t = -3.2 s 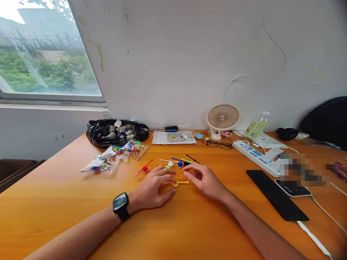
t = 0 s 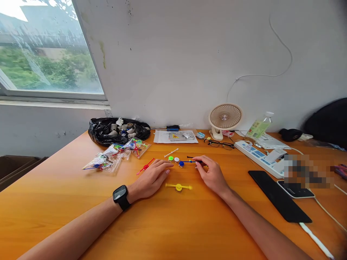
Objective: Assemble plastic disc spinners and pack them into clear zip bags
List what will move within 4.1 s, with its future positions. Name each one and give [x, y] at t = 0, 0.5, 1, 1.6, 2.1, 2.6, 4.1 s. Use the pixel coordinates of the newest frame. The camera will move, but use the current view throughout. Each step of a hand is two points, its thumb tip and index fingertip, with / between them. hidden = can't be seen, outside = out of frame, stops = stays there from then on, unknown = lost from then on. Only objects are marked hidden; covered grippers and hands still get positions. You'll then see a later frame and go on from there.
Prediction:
yellow plastic spinner: [179, 187] [179, 187] [179, 187] [179, 187] [179, 188] [169, 182] hidden
blue spinner disc: [181, 164] [180, 170] [179, 171] stops
blue spinner arrow: [191, 162] [188, 167] [186, 168] [185, 169] [184, 170] [184, 168] [176, 168]
left hand: [168, 171]/[176, 167] [169, 173]/[176, 169] [171, 175]/[177, 172] [172, 178]/[179, 174] [178, 196]/[186, 185] [171, 184]/[171, 184] [166, 170]/[169, 168]
right hand: [197, 161]/[192, 161] [196, 165]/[192, 168] [195, 166]/[190, 169] [193, 168]/[187, 170] [190, 170]/[185, 171] [191, 168]/[186, 169] [187, 169]/[180, 169]

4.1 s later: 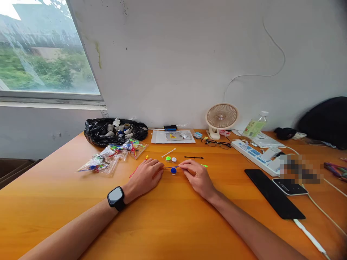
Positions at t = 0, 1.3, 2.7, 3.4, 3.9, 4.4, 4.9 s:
blue spinner disc: [173, 170] [173, 181] [170, 195] stops
blue spinner arrow: [172, 168] [174, 180] [170, 195] stops
green spinner arrow: [204, 165] [204, 165] [190, 162] [192, 162] [192, 159] [187, 157] [176, 157]
black spinner disc: hidden [196, 166] [195, 165] [186, 168] stops
left hand: [163, 170]/[166, 168] [172, 188]/[174, 184] [152, 163]/[149, 158] [155, 165]/[162, 157] [157, 165]/[162, 157] [157, 167]/[164, 158] [158, 167]/[164, 159]
right hand: [184, 169]/[177, 169] [181, 182]/[176, 184] [194, 166]/[194, 167] [196, 164]/[192, 161] [197, 161]/[196, 163] [196, 162]/[190, 164] [187, 165]/[177, 163]

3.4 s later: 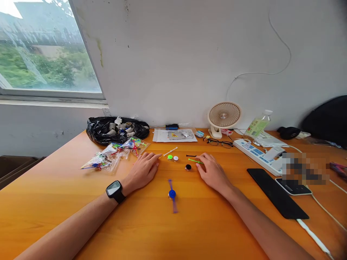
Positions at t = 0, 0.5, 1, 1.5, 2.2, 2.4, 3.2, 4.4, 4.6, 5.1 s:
blue spinner disc: [172, 194] [172, 194] [172, 194] [172, 194] [172, 194] [172, 194] [171, 194] [164, 156] stops
blue spinner arrow: [172, 194] [172, 194] [172, 194] [172, 194] [172, 194] [172, 194] [175, 194] [164, 156] stops
green spinner disc: [170, 157] [170, 157] [170, 157] [170, 157] [170, 158] [173, 164] [178, 177] [174, 182] stops
green spinner arrow: [194, 161] [194, 158] [190, 156] [179, 156] [176, 160] [180, 164] [185, 173] [177, 176] [177, 173] [173, 181]
left hand: [157, 164]/[164, 156] [158, 164]/[163, 156] [159, 166]/[166, 157] [160, 166]/[166, 158] [160, 165]/[166, 158] [159, 166]/[165, 158] [175, 200]/[177, 195] [172, 181]/[176, 175] [169, 176]/[173, 176] [167, 182]/[172, 181]
right hand: [198, 163]/[194, 160] [199, 160]/[198, 162] [198, 161]/[192, 163] [189, 164]/[179, 162] [188, 166]/[177, 165] [192, 166]/[185, 170] [195, 168]/[193, 176] [190, 174]/[186, 178] [185, 175]/[179, 174] [182, 183]/[175, 186]

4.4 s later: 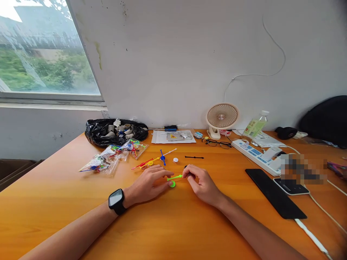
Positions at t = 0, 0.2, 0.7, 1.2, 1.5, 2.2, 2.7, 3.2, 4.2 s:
green spinner arrow: [175, 177] [175, 175] [172, 182] stops
black spinner arrow: [194, 157] [194, 157] [194, 157] [194, 157] [194, 157] [194, 157] [192, 157] [195, 158] [193, 164]
left hand: [171, 183]/[174, 177] [167, 178]/[171, 178] [165, 183]/[170, 183] [170, 187]/[177, 185] [171, 190]/[176, 187] [166, 179]/[173, 168] [156, 162]/[160, 158] [154, 163]/[156, 159] [155, 164]/[157, 161]
right hand: [188, 175]/[185, 180] [184, 176]/[178, 175] [180, 185]/[173, 188] [181, 183]/[177, 189] [181, 183]/[179, 190] [187, 165]/[180, 169] [197, 160]/[193, 155] [200, 159]/[199, 161] [198, 164]/[196, 166]

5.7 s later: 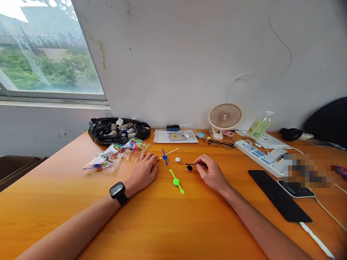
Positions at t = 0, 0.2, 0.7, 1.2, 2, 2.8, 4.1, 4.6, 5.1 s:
green spinner disc: [176, 181] [176, 181] [176, 181] [176, 181] [176, 181] [160, 169] [156, 163] stops
green spinner arrow: [176, 181] [176, 181] [176, 181] [176, 181] [176, 181] [163, 168] [157, 163] stops
black spinner disc: [189, 168] [189, 168] [189, 168] [189, 168] [189, 168] [189, 168] [177, 178] [177, 179] [176, 180]
black spinner arrow: [194, 164] [192, 165] [191, 172] [190, 172] [186, 179] [191, 162] [177, 175] [177, 176] [176, 178]
left hand: [157, 163]/[160, 160] [158, 163]/[160, 160] [157, 163]/[160, 160] [158, 163]/[160, 160] [166, 171]/[171, 164] [163, 168]/[163, 170] [172, 177]/[175, 174] [172, 180]/[176, 181] [174, 184]/[179, 183]
right hand: [198, 164]/[195, 166] [196, 164]/[192, 166] [194, 169]/[191, 170] [194, 170]/[190, 170] [188, 175]/[186, 175] [197, 161]/[193, 165] [179, 173]/[179, 178] [178, 175]/[181, 175] [177, 177]/[179, 177]

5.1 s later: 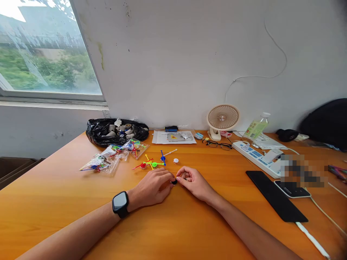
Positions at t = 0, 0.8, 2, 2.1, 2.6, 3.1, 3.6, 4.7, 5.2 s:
white spinner arrow: [170, 152] [170, 152] [176, 153] [181, 151] [186, 158] [187, 158] [187, 156] [188, 160] [188, 161]
left hand: [172, 185]/[177, 184] [167, 174]/[171, 166] [156, 159]/[154, 157] [156, 159]/[155, 156] [160, 163]/[162, 157] [160, 163]/[163, 158] [160, 163]/[164, 159] [173, 193]/[179, 182] [173, 193]/[177, 184]
right hand: [175, 178]/[177, 178] [192, 159]/[190, 168] [183, 153]/[182, 155] [188, 153]/[188, 156] [194, 157]/[194, 159] stops

